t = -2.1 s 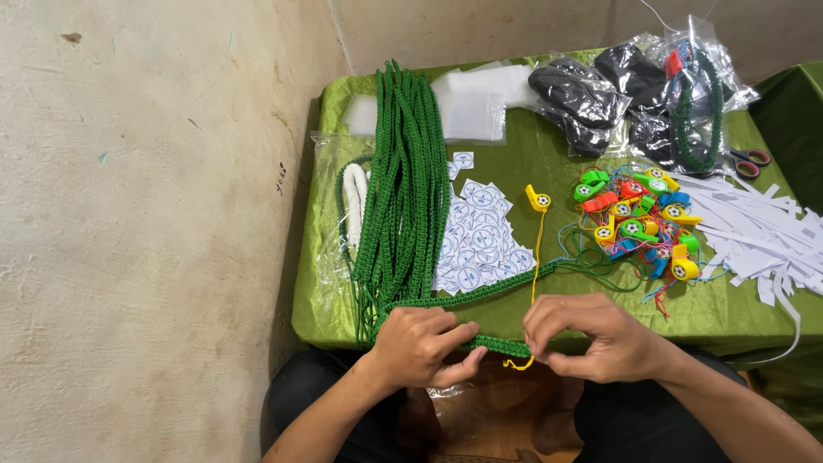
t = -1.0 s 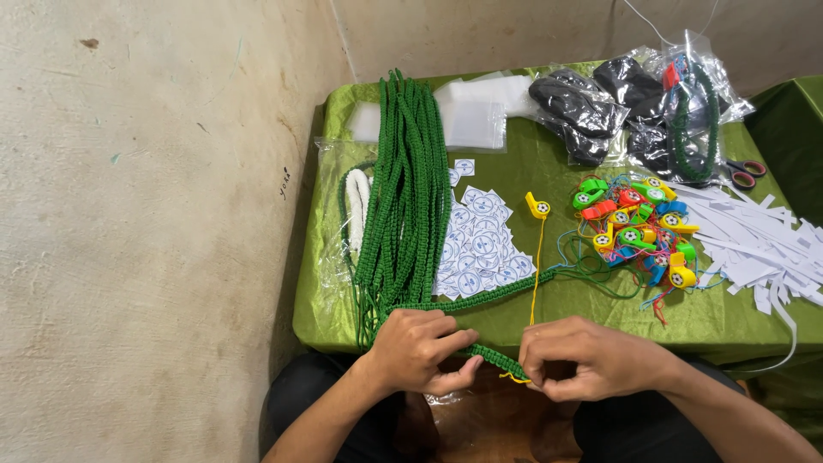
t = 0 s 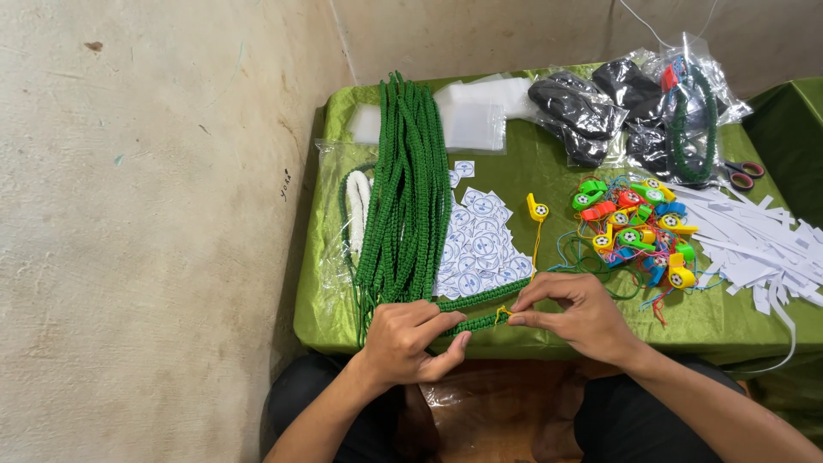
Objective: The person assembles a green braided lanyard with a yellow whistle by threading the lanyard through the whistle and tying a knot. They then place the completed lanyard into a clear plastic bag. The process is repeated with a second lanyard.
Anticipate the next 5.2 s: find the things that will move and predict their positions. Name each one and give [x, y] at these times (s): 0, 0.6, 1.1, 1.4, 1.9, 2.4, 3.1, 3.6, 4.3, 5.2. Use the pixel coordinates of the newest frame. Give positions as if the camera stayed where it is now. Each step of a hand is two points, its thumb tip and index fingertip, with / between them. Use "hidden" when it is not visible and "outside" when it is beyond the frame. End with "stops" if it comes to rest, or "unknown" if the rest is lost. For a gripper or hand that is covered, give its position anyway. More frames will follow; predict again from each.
green braided lanyard: [473, 323] [474, 315] [473, 313] [469, 304] [458, 298] [447, 295] [440, 306] [473, 301] stops
yellow whistle with yellow string: [538, 210] [538, 210] [538, 210] [515, 243] [473, 323] [465, 311] [462, 306] [451, 303] [430, 300] [446, 302]
left hand: [462, 331]/[459, 318] [458, 324]/[455, 314] [453, 321]/[450, 313] [447, 317]/[447, 304] [431, 308]/[439, 290] [422, 301]/[425, 291] [421, 286]/[420, 276] [427, 289]/[401, 301] [437, 298]/[420, 294] [431, 294]/[448, 305]
right hand: [516, 323]/[516, 317] [518, 321]/[521, 311] [544, 312]/[544, 299] [589, 243]/[583, 229] [619, 222]/[614, 213] [604, 227]/[603, 219] [594, 228]/[589, 222] [587, 224]/[582, 222] [599, 229]/[594, 221] [543, 256]/[531, 239]

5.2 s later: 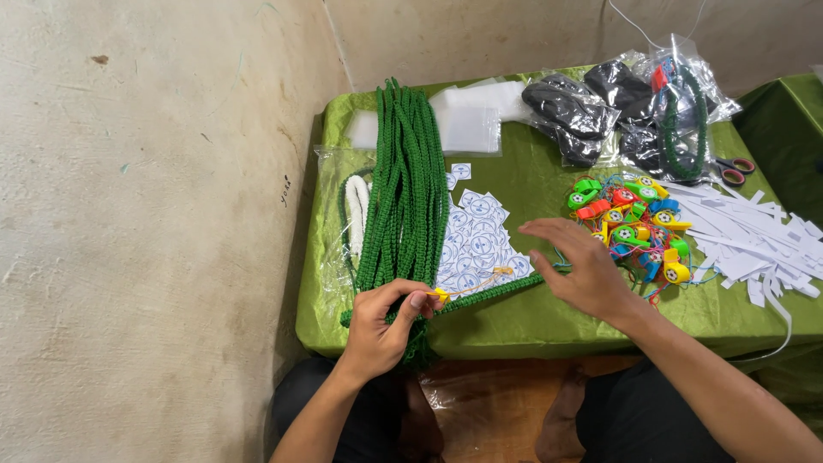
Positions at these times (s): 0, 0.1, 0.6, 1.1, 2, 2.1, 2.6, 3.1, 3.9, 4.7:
green braided lanyard: [465, 300] [466, 300] [493, 289] [446, 306] [474, 297] [473, 297] [486, 294] [478, 298] [464, 302] [465, 304]
yellow whistle with yellow string: [438, 297] [440, 302] [450, 324] [445, 342] [444, 299] [447, 297] [464, 305] [466, 323] [470, 330] [464, 325]
left hand: [424, 290]/[441, 300] [425, 291]/[443, 303] [442, 320]/[449, 324] [430, 324]/[437, 339] [439, 305]/[442, 288] [442, 310]/[446, 291] [454, 323]/[458, 311] [459, 329]/[462, 318] [460, 334]/[462, 320] [457, 323]/[462, 309]
right hand: [534, 251]/[522, 235] [518, 271]/[506, 251] [463, 332]/[454, 319] [475, 315]/[465, 308] [486, 331]/[477, 327] [498, 320]/[487, 314] [492, 309]/[486, 310] [482, 325]/[475, 319] [477, 330]/[481, 324] [473, 330]/[472, 319]

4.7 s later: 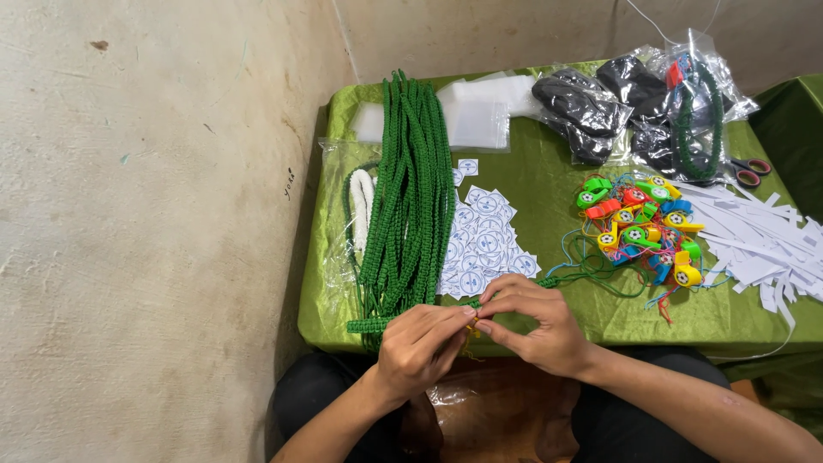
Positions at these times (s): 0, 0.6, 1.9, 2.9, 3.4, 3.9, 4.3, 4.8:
green braided lanyard: [473, 305] [471, 303] [484, 297] [504, 294] [506, 298] [505, 298] [497, 305] [493, 303]
yellow whistle with yellow string: [472, 327] [479, 325] [474, 312] [606, 284] [606, 270] hidden hidden hidden
left hand: [464, 324]/[470, 310] [468, 329]/[476, 310] [465, 319]/[473, 293] [469, 316]/[465, 281] [463, 317]/[467, 281] [468, 323]/[462, 297] [466, 329]/[458, 296] [463, 331]/[442, 293]
right hand: [481, 331]/[480, 320] [490, 318]/[493, 315] [529, 290]/[528, 281] [632, 227]/[632, 212] [589, 236]/[586, 233] [566, 245]/[561, 239] [538, 300]/[528, 282] [555, 303]/[546, 290]

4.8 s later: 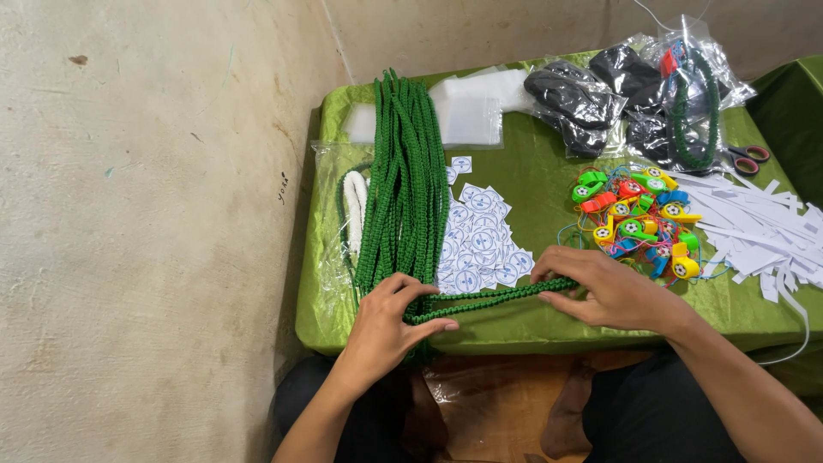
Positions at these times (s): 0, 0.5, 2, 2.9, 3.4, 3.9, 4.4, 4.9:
green braided lanyard: [486, 300] [487, 300] [468, 292] [466, 294] [464, 299] [468, 313] [458, 313] [458, 302]
yellow whistle with yellow string: hidden hidden [558, 297] [551, 300] [554, 303] [562, 331] [542, 347] [543, 347]
clear plastic bag: hidden hidden [467, 108] [464, 101] [467, 86] [379, 144] [394, 220] [443, 233]
left hand: [456, 329]/[435, 292] [450, 317]/[442, 299] [417, 293]/[405, 291] [421, 295]/[404, 295] [413, 290]/[407, 285] [394, 292]/[398, 285] [384, 303]/[389, 292] [382, 289]/[390, 280]
right hand: [547, 298]/[539, 285] [547, 295]/[520, 281] [482, 102]/[493, 85] [481, 86]/[483, 82] [503, 37]/[508, 35] [394, 103]/[394, 108] [462, 167]/[459, 169] [526, 207]/[521, 203]

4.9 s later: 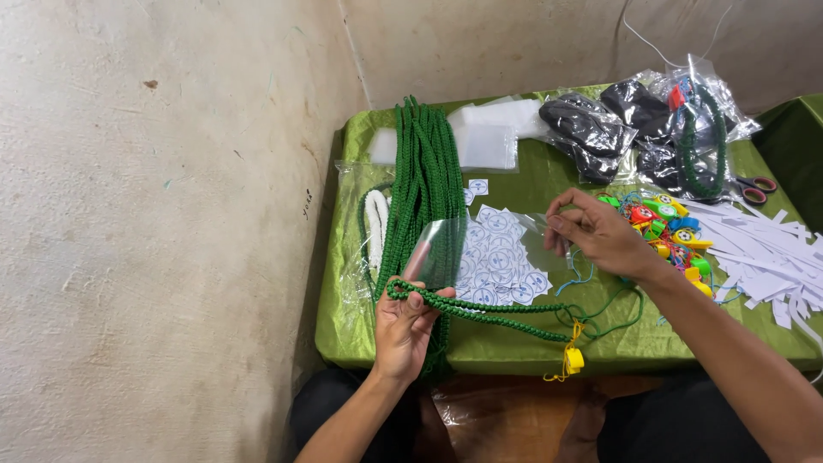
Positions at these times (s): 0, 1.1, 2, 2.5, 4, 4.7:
green braided lanyard: [489, 314] [471, 306] [519, 297] [505, 330] [535, 284] [536, 292]
clear plastic bag: [473, 247] [438, 257] [521, 412] [494, 385] [482, 353] [481, 360]
left hand: [416, 299]/[422, 291] [435, 300]/[431, 294] [466, 385]/[487, 301] [492, 354]/[484, 279] [480, 324]/[485, 315] [484, 331]/[489, 325]
right hand: [553, 225]/[548, 221] [489, 321]/[476, 305] [535, 342]/[536, 314] [523, 354]/[522, 354] [585, 284]/[553, 267] [585, 284]/[550, 271]

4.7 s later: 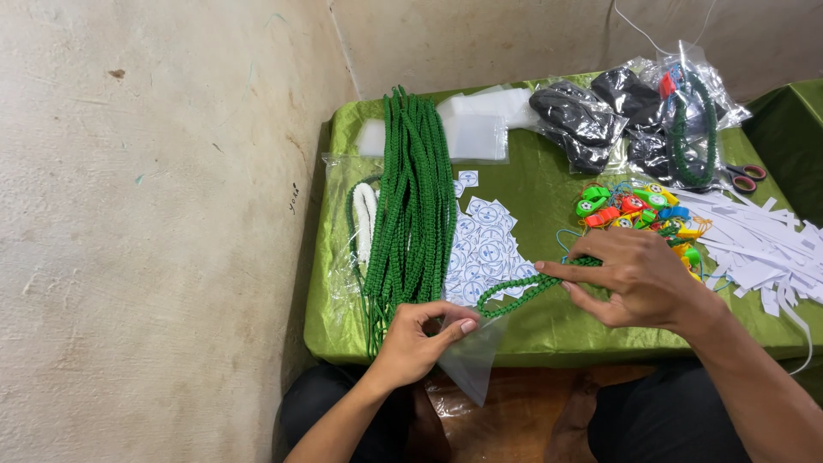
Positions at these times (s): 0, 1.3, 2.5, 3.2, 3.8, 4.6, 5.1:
green braided lanyard: [525, 288] [512, 334] [495, 364] [499, 359] [500, 353] [493, 361] [486, 364]
yellow whistle with yellow string: hidden hidden [539, 290] [508, 314] [523, 309] [500, 326] [492, 328]
clear plastic bag: [471, 358] [469, 402] [486, 376] [481, 374] [482, 371] stops
left hand: [473, 328]/[479, 322] [499, 363]/[502, 356] [495, 342]/[500, 329] [490, 333]/[501, 331] [491, 335]/[498, 325] [495, 338]/[505, 321] [490, 336]/[498, 314]
right hand: [574, 279]/[539, 267] [570, 330]/[539, 297] [527, 312]/[523, 289] [519, 319]/[512, 308] [537, 326]/[532, 315] [507, 332]/[495, 310] [505, 351]/[496, 329]

